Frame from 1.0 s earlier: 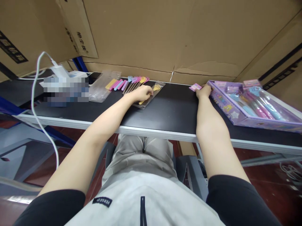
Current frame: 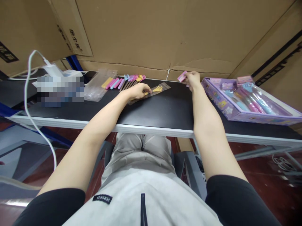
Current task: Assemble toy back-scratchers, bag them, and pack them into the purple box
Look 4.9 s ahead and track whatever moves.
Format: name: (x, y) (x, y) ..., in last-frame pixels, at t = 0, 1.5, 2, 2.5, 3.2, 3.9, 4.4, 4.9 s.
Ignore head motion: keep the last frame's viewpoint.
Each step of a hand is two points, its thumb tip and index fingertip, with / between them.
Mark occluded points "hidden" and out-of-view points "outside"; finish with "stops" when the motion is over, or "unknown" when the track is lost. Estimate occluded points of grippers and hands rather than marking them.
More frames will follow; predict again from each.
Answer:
yellow back-scratcher in clear bag: (149, 94) (149, 95) (149, 94) (148, 93) (140, 94) (139, 96) stops
small pink label card: (182, 77) (169, 84) (170, 83) (172, 82) (172, 84) (170, 85) stops
left hand: (142, 95)/(151, 94) (142, 96)/(152, 95) (142, 97)/(151, 96) (145, 95)/(149, 94) (169, 93)/(167, 85) (168, 94)/(165, 87) stops
right hand: (182, 75)/(184, 74) (169, 84)/(169, 84) (169, 84)/(171, 83) (167, 81)/(171, 80) (168, 83)/(174, 83) (168, 84)/(172, 83) (167, 83)/(169, 82) (167, 86)/(168, 84)

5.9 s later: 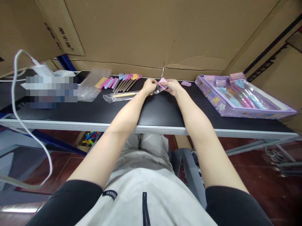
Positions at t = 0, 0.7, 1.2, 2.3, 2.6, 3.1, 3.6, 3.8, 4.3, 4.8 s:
left hand: (156, 84)/(157, 86) (156, 84)/(157, 84) (156, 83)/(157, 83) (158, 91)/(157, 82) (160, 93)/(155, 81) (160, 92)/(156, 84) stops

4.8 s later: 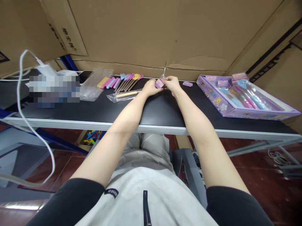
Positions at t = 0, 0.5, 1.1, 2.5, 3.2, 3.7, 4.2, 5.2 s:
yellow back-scratcher in clear bag: (134, 94) (134, 93) (134, 93) (136, 93) (147, 90) (134, 76) (131, 76) (135, 77)
small pink label card: (159, 83) (159, 84) (160, 85) (161, 84) (163, 78) (112, 57) (107, 68) (111, 69)
left hand: (161, 90)/(157, 84) (162, 91)/(158, 84) (161, 93)/(158, 83) (162, 92)/(158, 80) (148, 90)/(147, 88) (137, 74)/(134, 72) (130, 71)/(130, 71) (126, 70)/(129, 71)
right hand: (162, 82)/(163, 81) (161, 85)/(164, 80) (161, 81)/(163, 78) (164, 83)/(164, 84) (164, 71)/(166, 74) (149, 82)/(152, 83) (149, 85)/(151, 84) (152, 86)/(153, 86)

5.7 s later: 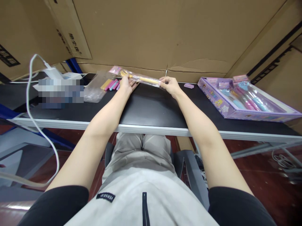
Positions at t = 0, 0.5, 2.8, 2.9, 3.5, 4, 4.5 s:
yellow back-scratcher in clear bag: (138, 78) (143, 81) (235, 98) stops
blue claw back-scratcher with metal shaft: (123, 84) (123, 84) (123, 84) (123, 84) (123, 84) (124, 83) (148, 75)
left hand: (128, 74)/(130, 72) (134, 73)/(136, 74) (135, 81)/(135, 78) (129, 81)/(130, 78) (123, 86)/(120, 83) (123, 88)/(119, 84) (142, 80)/(141, 78)
right hand: (154, 83)/(160, 84) (156, 74)/(160, 71) (158, 80)/(163, 78) (156, 86)/(159, 82) (148, 92)/(146, 90) (149, 92)/(146, 91) (148, 79)/(150, 82)

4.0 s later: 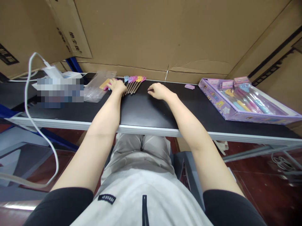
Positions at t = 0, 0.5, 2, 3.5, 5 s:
blue claw back-scratcher with metal shaft: (125, 83) (149, 75) (160, 79) (168, 76) (166, 77)
light blue handle grip: (113, 86) (113, 86) (120, 80) hidden (145, 83)
left hand: (123, 88)/(120, 84) (142, 80)/(141, 78) (125, 82)/(120, 81) unknown
right hand: (150, 92)/(147, 92) (149, 79)/(150, 82) (155, 71)/(156, 78) (171, 67)/(169, 75) (166, 68)/(166, 75)

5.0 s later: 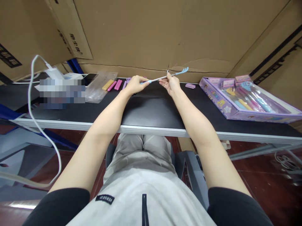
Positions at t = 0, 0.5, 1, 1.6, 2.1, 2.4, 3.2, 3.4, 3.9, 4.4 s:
blue claw back-scratcher with metal shaft: (167, 77) (165, 78) (163, 80) (163, 77) (167, 77) (166, 76) (158, 86) (155, 88) stops
light blue handle grip: (146, 83) (148, 83) (151, 84) (152, 84) (157, 83) (155, 82) (156, 93) stops
left hand: (149, 83)/(150, 83) (151, 84)/(152, 83) (152, 85)/(153, 86) (154, 84)/(154, 85) (157, 84)/(156, 86) (156, 82)/(154, 85) (158, 93)/(155, 89) (156, 91)/(155, 89) (148, 93)/(148, 90) (148, 93)/(148, 90)
right hand: (166, 68)/(166, 75) (159, 70)/(164, 79) (153, 72)/(158, 82) (153, 73)/(159, 81) (165, 67)/(169, 78) (165, 65)/(168, 78) (156, 88)/(157, 89) (156, 89)/(155, 91) (163, 91)/(163, 89) (161, 91)/(162, 89)

